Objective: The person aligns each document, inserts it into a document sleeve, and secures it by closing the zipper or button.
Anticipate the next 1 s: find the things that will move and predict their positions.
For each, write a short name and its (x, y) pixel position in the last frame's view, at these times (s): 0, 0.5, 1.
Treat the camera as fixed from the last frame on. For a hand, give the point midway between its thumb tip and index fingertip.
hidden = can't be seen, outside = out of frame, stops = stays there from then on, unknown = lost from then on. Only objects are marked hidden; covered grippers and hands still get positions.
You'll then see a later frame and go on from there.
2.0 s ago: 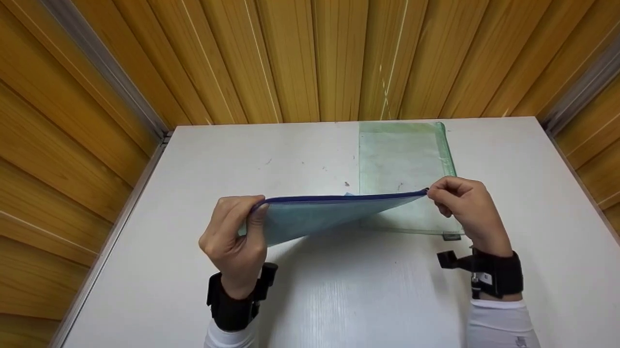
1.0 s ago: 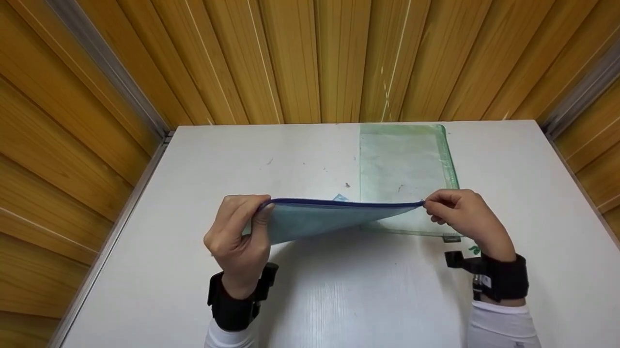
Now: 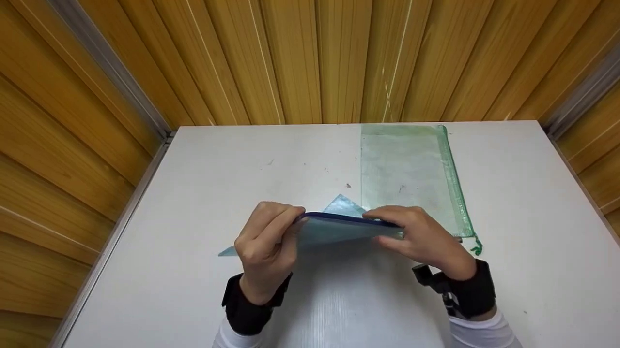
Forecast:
blue zippered document sleeve with papers: (327, 228) (332, 228) (333, 205)
left hand: (310, 215) (317, 219) (294, 203)
right hand: (374, 230) (375, 229) (389, 214)

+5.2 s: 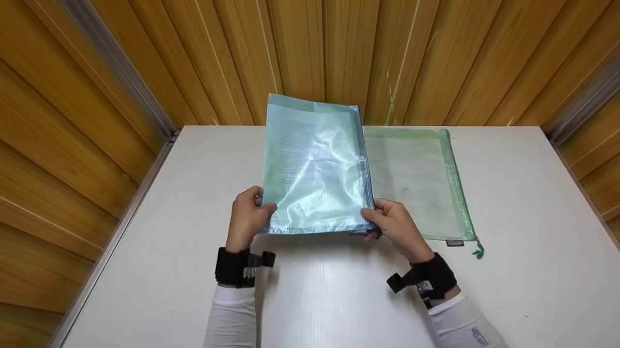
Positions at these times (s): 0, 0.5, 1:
blue zippered document sleeve with papers: (316, 167) (309, 173) (297, 177)
left hand: (278, 205) (270, 205) (262, 204)
right hand: (366, 215) (358, 225) (349, 223)

